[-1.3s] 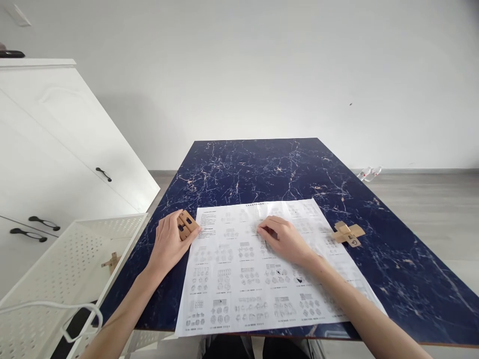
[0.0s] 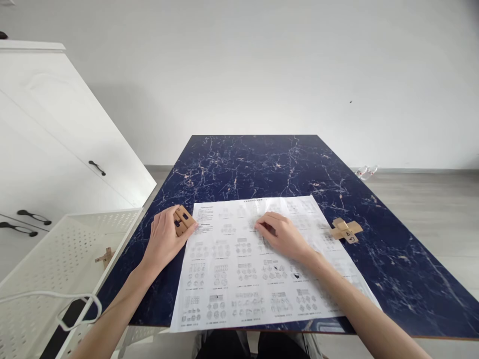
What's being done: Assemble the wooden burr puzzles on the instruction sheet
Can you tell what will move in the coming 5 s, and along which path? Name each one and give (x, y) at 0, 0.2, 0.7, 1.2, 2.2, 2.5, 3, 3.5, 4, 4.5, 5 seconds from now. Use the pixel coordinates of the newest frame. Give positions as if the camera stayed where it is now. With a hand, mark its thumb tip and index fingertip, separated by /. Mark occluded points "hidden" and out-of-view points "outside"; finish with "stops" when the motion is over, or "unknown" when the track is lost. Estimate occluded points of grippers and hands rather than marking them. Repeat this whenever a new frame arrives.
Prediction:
light wooden three-piece burr puzzle: (345, 230) (345, 230) (345, 230) (345, 230) (344, 229) (344, 228) (343, 229) (342, 227) (295, 240) (253, 221) (253, 222)
left hand: (196, 224)/(181, 206) (196, 224)/(181, 206) (196, 224)/(183, 206) (196, 225)/(182, 206) (197, 225)/(182, 206) (197, 224)/(182, 207) (197, 224)/(182, 207) (196, 225)/(182, 207) (218, 233)/(215, 208) (262, 236)/(264, 214) (261, 236)/(258, 209)
right hand: (259, 224)/(257, 230) (259, 224)/(257, 230) (261, 227)/(258, 231) (370, 238)/(366, 235) (334, 236)/(354, 238) (335, 236)/(359, 245) (335, 238)/(366, 251) (344, 235)/(368, 250) (305, 246)/(315, 257) (261, 227)/(266, 235) (262, 229)/(257, 225)

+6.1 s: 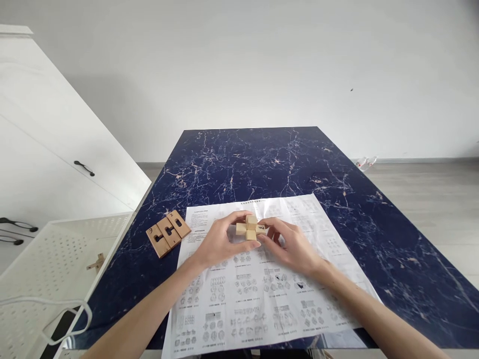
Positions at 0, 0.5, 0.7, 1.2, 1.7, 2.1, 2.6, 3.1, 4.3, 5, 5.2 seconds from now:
light wooden three-piece burr puzzle: (251, 228) (250, 229) (250, 229) (251, 231) (251, 231) (251, 231) (248, 243) (250, 284) (248, 218) (251, 222) (254, 227)
left hand: (262, 243)/(256, 215) (262, 248)/(255, 214) (261, 248)/(254, 215) (261, 248)/(254, 216) (262, 250)/(254, 217) (265, 247)/(254, 219) (267, 254)/(256, 238) (276, 311)/(254, 264) (247, 212)/(250, 224) (245, 216)/(251, 224) (248, 220)/(256, 225)
right hand: (260, 236)/(255, 228) (260, 237)/(254, 236) (261, 236)/(256, 238) (261, 236)/(255, 237) (262, 237)/(261, 244) (263, 234)/(258, 236) (264, 254)/(254, 251) (269, 297)/(260, 291) (256, 221)/(259, 220) (258, 225)/(257, 202) (248, 241)/(247, 207)

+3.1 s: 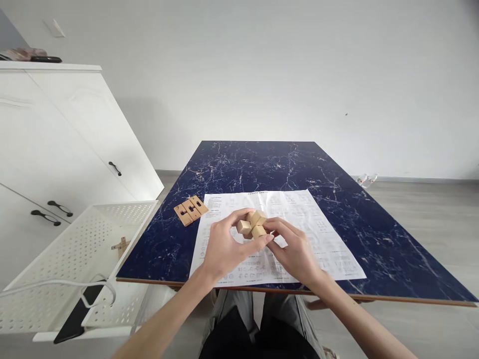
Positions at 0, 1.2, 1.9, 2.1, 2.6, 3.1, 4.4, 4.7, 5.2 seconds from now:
light wooden three-piece burr puzzle: (253, 225) (254, 193) (255, 195) (257, 197) (258, 197) (255, 201) (257, 208) (256, 205) (216, 194)
left hand: (269, 236)/(256, 215) (253, 188)/(255, 201) (251, 192)/(255, 201) (253, 195)/(259, 202) (254, 195)/(256, 208) (251, 194)/(250, 208) (266, 219)/(259, 202) (267, 215)/(258, 202) (224, 198)/(219, 188)
right hand: (265, 233)/(260, 232) (259, 195)/(262, 198) (260, 198)/(260, 184) (253, 210)/(253, 186) (256, 208)/(255, 186) (254, 211)/(253, 188) (264, 218)/(257, 193) (269, 210)/(262, 190) (268, 208)/(261, 199)

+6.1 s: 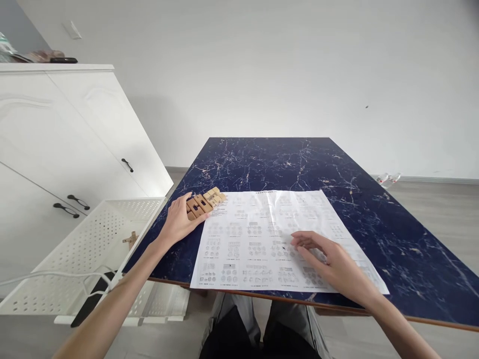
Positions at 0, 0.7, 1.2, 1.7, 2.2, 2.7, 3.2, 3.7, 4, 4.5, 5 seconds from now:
brown notched wooden slat marked 3: (189, 211) (204, 245) (203, 242) (196, 231) (198, 230) (195, 232) (193, 228) (190, 230) (195, 232) (194, 229) (191, 227)
brown notched wooden slat marked 1: (195, 207) (205, 213) (206, 217) (205, 213) stops
brown wooden slat with oval slot: (204, 203) (210, 208) (213, 211) stops
left hand: (209, 214)/(194, 194) (217, 215)/(202, 200) (220, 243)/(200, 207) (217, 225)/(194, 200) (217, 220)/(197, 198) (212, 225)/(196, 201) (208, 223)/(193, 201) (204, 229)/(189, 204) (213, 223)/(198, 199) (210, 223)/(195, 199) (203, 224)/(189, 202)
right hand: (298, 247)/(291, 239) (307, 251)/(300, 244) (309, 251)/(301, 244) (312, 252)/(304, 244) (312, 249)/(305, 244) stops

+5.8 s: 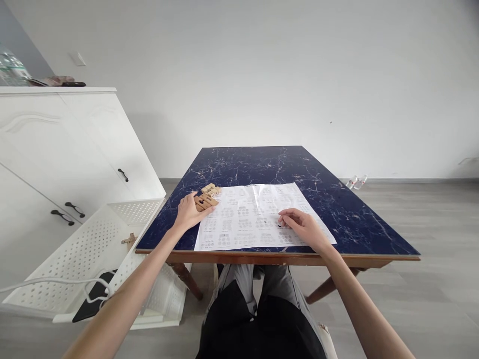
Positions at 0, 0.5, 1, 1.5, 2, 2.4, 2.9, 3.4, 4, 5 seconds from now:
brown notched wooden slat marked 3: (198, 204) (201, 203) (202, 210) (209, 211) (246, 212) (249, 214) (244, 213) (234, 212) (240, 197) (257, 194)
brown notched wooden slat marked 1: (204, 201) (204, 200) (205, 206) (212, 208) (250, 209) stops
brown wooden slat with oval slot: (210, 199) (209, 199) (209, 204) (216, 205) (255, 208) (263, 210) (262, 211) (261, 209) (263, 205) (264, 188)
left hand: (214, 208)/(198, 192) (217, 205)/(205, 192) (214, 210)/(202, 196) (222, 213)/(212, 195) (262, 216)/(249, 195) (268, 223)/(257, 198) (256, 225)/(247, 200) (240, 216)/(235, 206) (242, 200)/(236, 208) (254, 193)/(257, 203)
right hand: (283, 216)/(279, 217) (282, 216)/(279, 217) (283, 215)/(279, 217) (283, 215)/(280, 217) (283, 215)/(279, 216) (283, 215)/(280, 216) (283, 217)/(278, 217) (265, 212)/(268, 214) (262, 211)/(269, 218) (267, 199)/(263, 193)

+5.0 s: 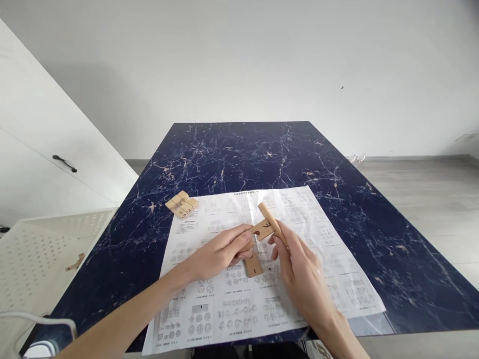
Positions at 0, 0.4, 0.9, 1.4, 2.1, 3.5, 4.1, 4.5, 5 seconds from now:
brown notched wooden slat marked 3: (259, 231) (251, 236) (256, 229) (263, 226) (263, 226) (259, 223) (260, 222) (254, 217) (245, 214)
brown wooden slat with oval slot: (272, 222) (257, 225) (250, 228) (257, 223) (254, 225) (251, 230) (250, 229) (245, 224) (238, 221)
left hand: (255, 234)/(258, 247) (251, 229)/(255, 242) (250, 230)/(258, 235) (256, 233)/(254, 252) (255, 231)/(258, 249) (251, 228)/(253, 247) (250, 227)/(245, 246) (243, 223)/(235, 242) (237, 218)/(236, 239)
right hand: (277, 243)/(268, 224) (272, 252)/(262, 220) (267, 251)/(257, 223) (269, 249)/(260, 220) (265, 252)/(257, 222) (266, 254)/(258, 244) (264, 253)/(257, 245) (258, 247)/(252, 243) (253, 240)/(248, 238)

